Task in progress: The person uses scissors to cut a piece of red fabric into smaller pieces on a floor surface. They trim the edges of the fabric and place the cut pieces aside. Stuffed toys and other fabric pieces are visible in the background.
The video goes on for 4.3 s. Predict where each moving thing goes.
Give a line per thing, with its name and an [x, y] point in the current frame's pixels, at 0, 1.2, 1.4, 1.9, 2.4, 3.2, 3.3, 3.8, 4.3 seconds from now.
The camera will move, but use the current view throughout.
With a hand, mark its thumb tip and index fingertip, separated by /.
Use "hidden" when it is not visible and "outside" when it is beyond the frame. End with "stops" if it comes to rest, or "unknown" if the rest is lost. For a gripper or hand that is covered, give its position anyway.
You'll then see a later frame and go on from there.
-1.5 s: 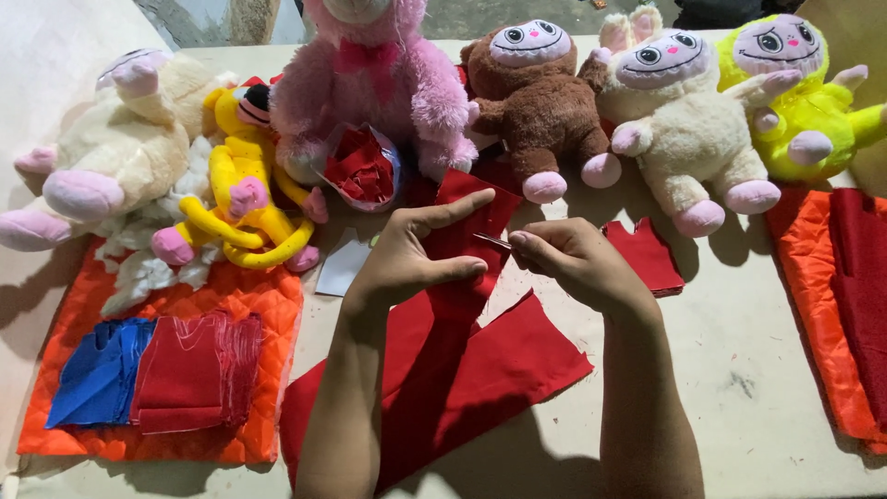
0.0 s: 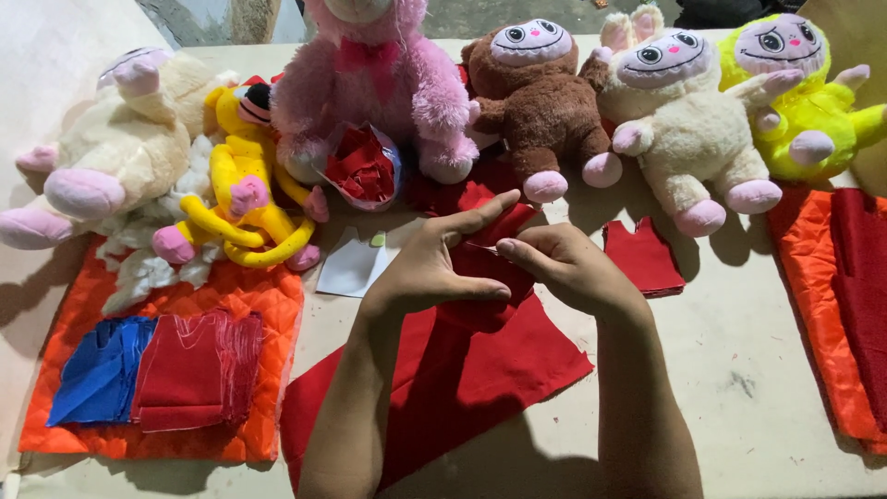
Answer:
small scissors (thread snips): [491, 249] [489, 249] [510, 245] [543, 195] [550, 199] [517, 211] [532, 214] [574, 200] [435, 196]
red fabric strip: [485, 270] [485, 274] [478, 280] [484, 281] [476, 337] [476, 337] [476, 337] [476, 337] [449, 327]
small red fabric offcut: hidden hidden [496, 206] [504, 215] [506, 209] [490, 229] [490, 223] [536, 207] [408, 202]
left hand: [505, 293]/[511, 195] [505, 302]/[512, 189] [492, 289]/[489, 172] [512, 300]/[511, 184] [498, 250]/[486, 182] [492, 216]/[497, 206] [485, 220]/[487, 201] [518, 324]/[491, 275] [501, 299]/[493, 291]
right hand: [505, 245]/[515, 277] [499, 245]/[516, 276] [515, 222]/[516, 260] [510, 218]/[517, 212] [520, 211]/[522, 194] [485, 231]/[484, 217] [490, 236]/[493, 217] [540, 204]/[542, 189] [416, 201]/[417, 184]

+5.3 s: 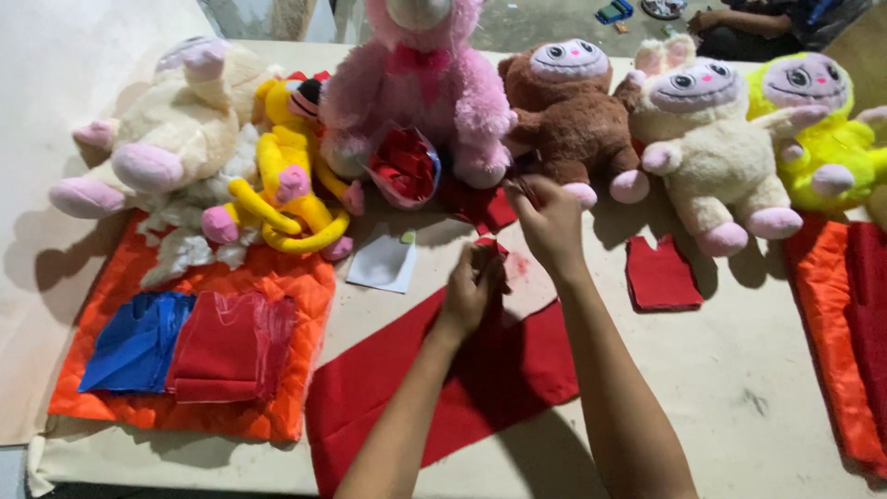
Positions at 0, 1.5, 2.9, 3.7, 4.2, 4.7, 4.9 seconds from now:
small scissors (thread snips): [524, 190] [545, 270] [528, 279] [527, 281] stops
red fabric strip: [491, 284] [515, 301] [518, 308] [517, 311] [519, 312] [523, 315] [524, 317]
left hand: [503, 258]/[492, 266] [504, 275]/[508, 254] [519, 294]/[518, 254] [520, 296]/[521, 256] [518, 297]/[518, 256] [523, 303]/[523, 260] [525, 307]/[526, 262]
right hand: [502, 189]/[507, 193] [551, 272]/[543, 265] [535, 278]/[537, 293] [534, 280]/[533, 292] [534, 279]/[536, 292] [530, 282]/[531, 296] [528, 285]/[528, 296]

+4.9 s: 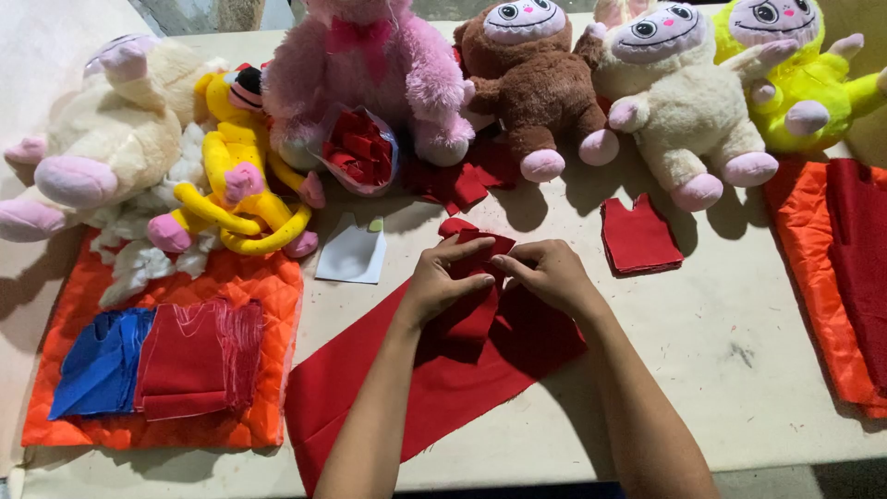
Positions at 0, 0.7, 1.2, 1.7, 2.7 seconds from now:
small scissors (thread snips): [493, 261] hidden hidden hidden [499, 242]
left hand: [495, 283]/[493, 237] [497, 288]/[496, 241] [501, 292]/[503, 244] [504, 297]/[506, 244] [494, 286]/[474, 212]
right hand: [497, 260]/[500, 272] [495, 262]/[498, 275] [493, 263]/[502, 279] [490, 264]/[507, 282] [509, 237]/[500, 238]

